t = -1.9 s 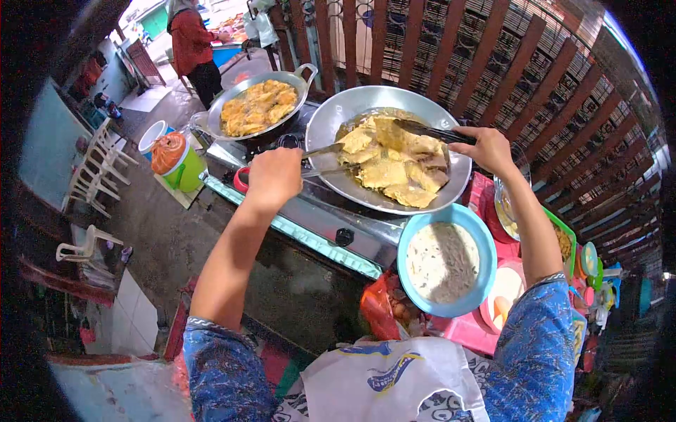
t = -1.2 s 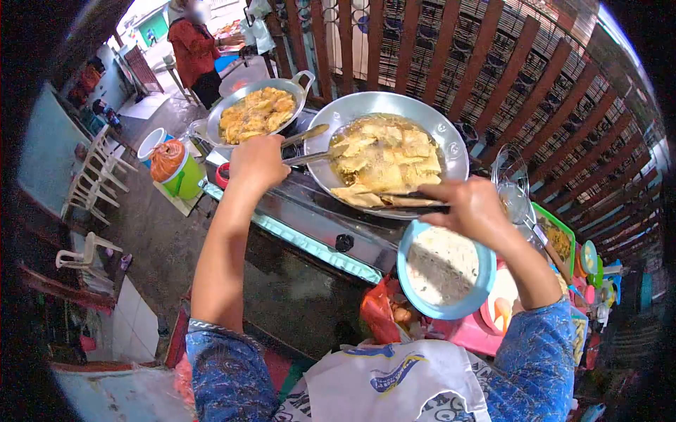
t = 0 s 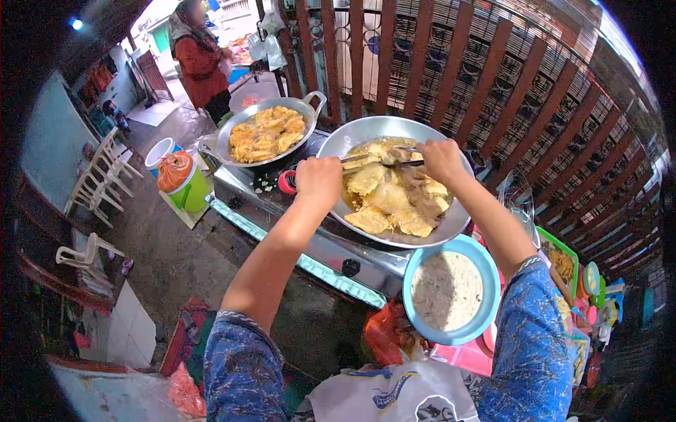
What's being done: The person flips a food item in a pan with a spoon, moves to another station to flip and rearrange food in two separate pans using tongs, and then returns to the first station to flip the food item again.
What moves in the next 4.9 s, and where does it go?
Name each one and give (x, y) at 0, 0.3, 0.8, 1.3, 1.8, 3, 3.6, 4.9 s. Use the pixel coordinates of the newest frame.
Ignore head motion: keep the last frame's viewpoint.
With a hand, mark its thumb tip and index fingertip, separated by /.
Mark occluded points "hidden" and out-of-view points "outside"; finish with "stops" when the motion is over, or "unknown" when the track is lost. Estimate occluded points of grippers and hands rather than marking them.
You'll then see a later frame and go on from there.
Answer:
metal tongs with red ring end: (340, 169) (333, 168) (327, 166) (312, 159) (298, 167) (284, 176) (283, 178) (297, 188)
black tongs: (410, 158) (411, 150) (433, 136) (404, 143) (416, 150) (393, 181) (403, 137) (420, 165)
flat battered fritter: (361, 160) (356, 160) (352, 158) (353, 151) (371, 155) (381, 152) hidden hidden
left hand: (330, 169)/(329, 169) (320, 170)/(321, 170) (312, 166)/(315, 163) (300, 160)/(302, 156) (287, 174)/(286, 163) (281, 187)/(276, 165) (279, 192)/(271, 167) (293, 204)/(287, 170)
right hand: (425, 153)/(425, 150) (427, 157)/(430, 142) (443, 143)/(450, 128) (420, 149)/(420, 133) (431, 159)/(430, 137) (408, 188)/(402, 163) (412, 143)/(422, 135) (431, 173)/(441, 159)

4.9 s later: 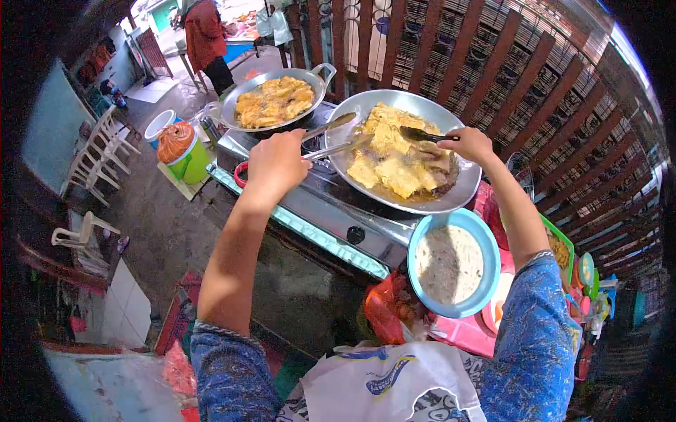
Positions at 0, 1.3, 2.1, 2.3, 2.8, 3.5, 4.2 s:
metal tongs with red ring end: (312, 147) (308, 144) (291, 146) (291, 147) (285, 146) (300, 144) (352, 164)
black tongs: (429, 136) (430, 178) (406, 163) (398, 173) (406, 147) (423, 156) (471, 164)
left hand: (307, 162)/(302, 129) (304, 158)/(296, 128) (286, 162)/(277, 131) (289, 161)/(281, 129) (282, 161)/(273, 130) (295, 158)/(289, 127) (345, 179)/(345, 144)
right hand: (439, 144)/(449, 133) (447, 177)/(454, 185) (411, 172)/(423, 159) (404, 186)/(415, 166) (420, 152)/(426, 153) (433, 158)/(447, 159) (485, 179)/(489, 155)

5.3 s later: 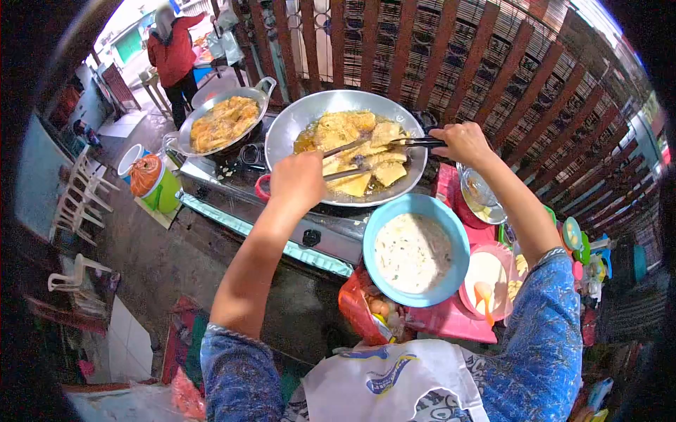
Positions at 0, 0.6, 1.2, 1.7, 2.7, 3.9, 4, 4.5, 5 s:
metal tongs with red ring end: (327, 167) (327, 186) (318, 197) (316, 197) (280, 193) (289, 192) (291, 190) (297, 187) (286, 191)
black tongs: (420, 142) (419, 153) (419, 147) (415, 138) (422, 149) (389, 170) (388, 171) (406, 147) (429, 152)
large battered fritter: (354, 177) (352, 175) (354, 168) (354, 167) (346, 168) (348, 169) (348, 169) (338, 175) (334, 177)
left hand: (316, 177)/(320, 154) (318, 198)/(314, 179) (305, 205)/(311, 189) (297, 209)/(308, 191) (256, 202)/(271, 183) (274, 203)/(282, 176) (275, 200)/(283, 176) (278, 196)/(290, 179) (266, 201)/(277, 183)
right hand: (435, 150)/(434, 131) (442, 158)/(429, 138) (440, 152)/(433, 133) (435, 143)/(430, 125) (437, 159)/(426, 134) (401, 184)/(400, 159) (399, 183)/(397, 159) (421, 153)/(421, 137) (444, 150)/(454, 152)

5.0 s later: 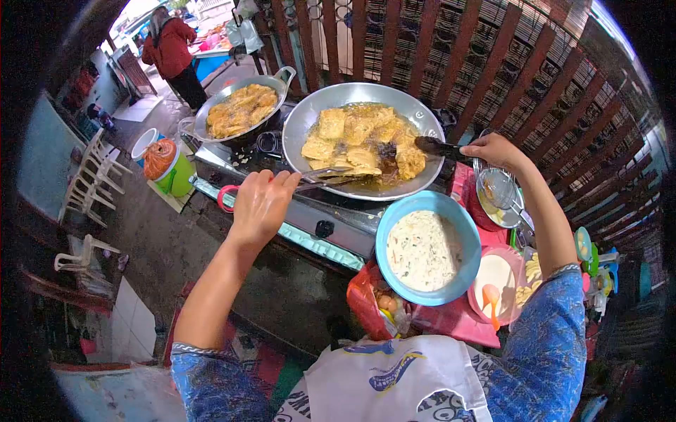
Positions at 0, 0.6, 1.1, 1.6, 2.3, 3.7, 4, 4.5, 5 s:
metal tongs with red ring end: (302, 180) (318, 182) (319, 182) (318, 185) (307, 189) (288, 181) (294, 176) (285, 177) (298, 175)
black tongs: (448, 150) (384, 168) (396, 157) (402, 161) (404, 152) (437, 153) (416, 158) (403, 163) (403, 161)
large battered fritter: (351, 169) (348, 177) (363, 171) (364, 171) (360, 168) (349, 171) (347, 171) (350, 165) (355, 164)
left hand: (281, 189)/(294, 172) (299, 188)/(306, 174) (300, 189)/(307, 174) (301, 193)/(310, 177) (288, 198)/(297, 182) (267, 189)/(280, 174) (276, 182)/(283, 173) (263, 183)/(277, 166) (275, 181)/(291, 164)
right hand: (463, 149)/(472, 152) (389, 177)/(407, 169) (405, 165)/(413, 152) (412, 170)/(421, 157) (422, 159)/(426, 146) (450, 151)/(456, 165) (437, 171)/(446, 152) (422, 169)/(426, 155) (423, 168)/(427, 153)

